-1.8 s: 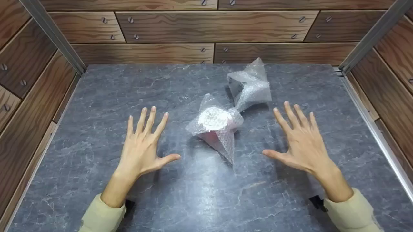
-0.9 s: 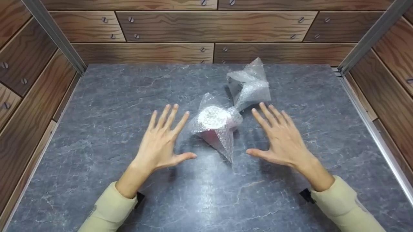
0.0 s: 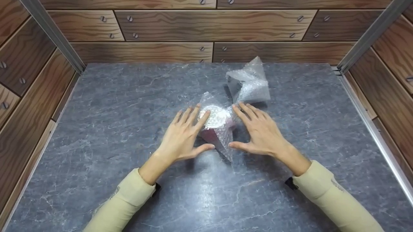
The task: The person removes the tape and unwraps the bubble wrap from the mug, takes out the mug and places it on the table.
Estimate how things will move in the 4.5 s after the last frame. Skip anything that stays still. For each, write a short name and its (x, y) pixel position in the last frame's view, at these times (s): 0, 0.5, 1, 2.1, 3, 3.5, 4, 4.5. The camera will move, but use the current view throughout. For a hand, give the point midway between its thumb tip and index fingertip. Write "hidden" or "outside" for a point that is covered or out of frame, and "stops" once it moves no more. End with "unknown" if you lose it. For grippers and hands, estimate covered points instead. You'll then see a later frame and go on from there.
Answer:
clear bubble wrap sheet: (215, 126) (215, 126) (215, 126) (216, 130) (215, 134) stops
right hand: (237, 128) (232, 127) (232, 128) (233, 136) (233, 143) (231, 145) (230, 146) (231, 143)

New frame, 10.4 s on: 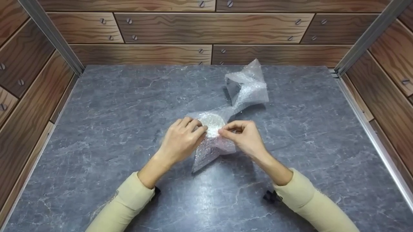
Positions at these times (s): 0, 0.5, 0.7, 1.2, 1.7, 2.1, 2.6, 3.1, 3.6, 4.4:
clear bubble wrap sheet: (212, 137) (212, 137) (212, 137) (212, 136) (213, 135) (211, 134) (210, 131) stops
left hand: (211, 133) (210, 131) (209, 129) (209, 125) (209, 117) (208, 109) (204, 99) (197, 92) (194, 88) (189, 89)

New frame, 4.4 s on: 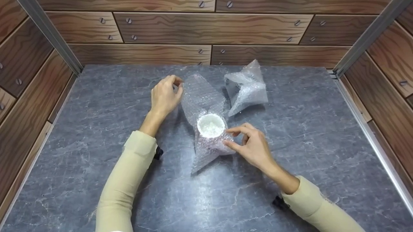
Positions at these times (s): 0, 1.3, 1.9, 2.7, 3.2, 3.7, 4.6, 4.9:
left hand: (188, 89) (204, 127) (207, 134) stops
right hand: (230, 141) (230, 140) (231, 138) (231, 138) (234, 141) (236, 149) (236, 165) (233, 168)

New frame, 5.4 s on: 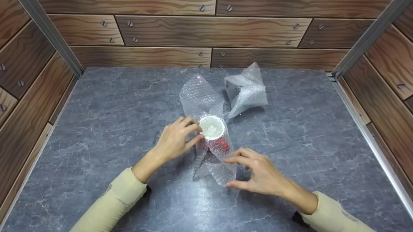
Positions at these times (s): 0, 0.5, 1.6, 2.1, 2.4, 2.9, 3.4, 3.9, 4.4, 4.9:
left hand: (209, 137) (209, 137) (209, 137) (209, 137) (209, 137) (210, 137) (215, 140) (213, 140) (208, 138) (197, 136)
right hand: (230, 175) (229, 179) (228, 150) (227, 140) stops

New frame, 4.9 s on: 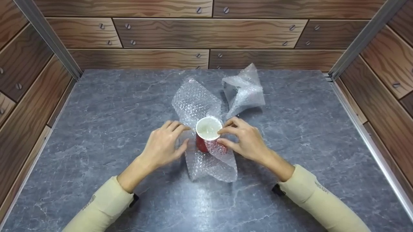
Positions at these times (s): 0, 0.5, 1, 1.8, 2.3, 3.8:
left hand: (195, 137) (182, 134) (173, 133) (164, 144) (161, 147) (194, 139)

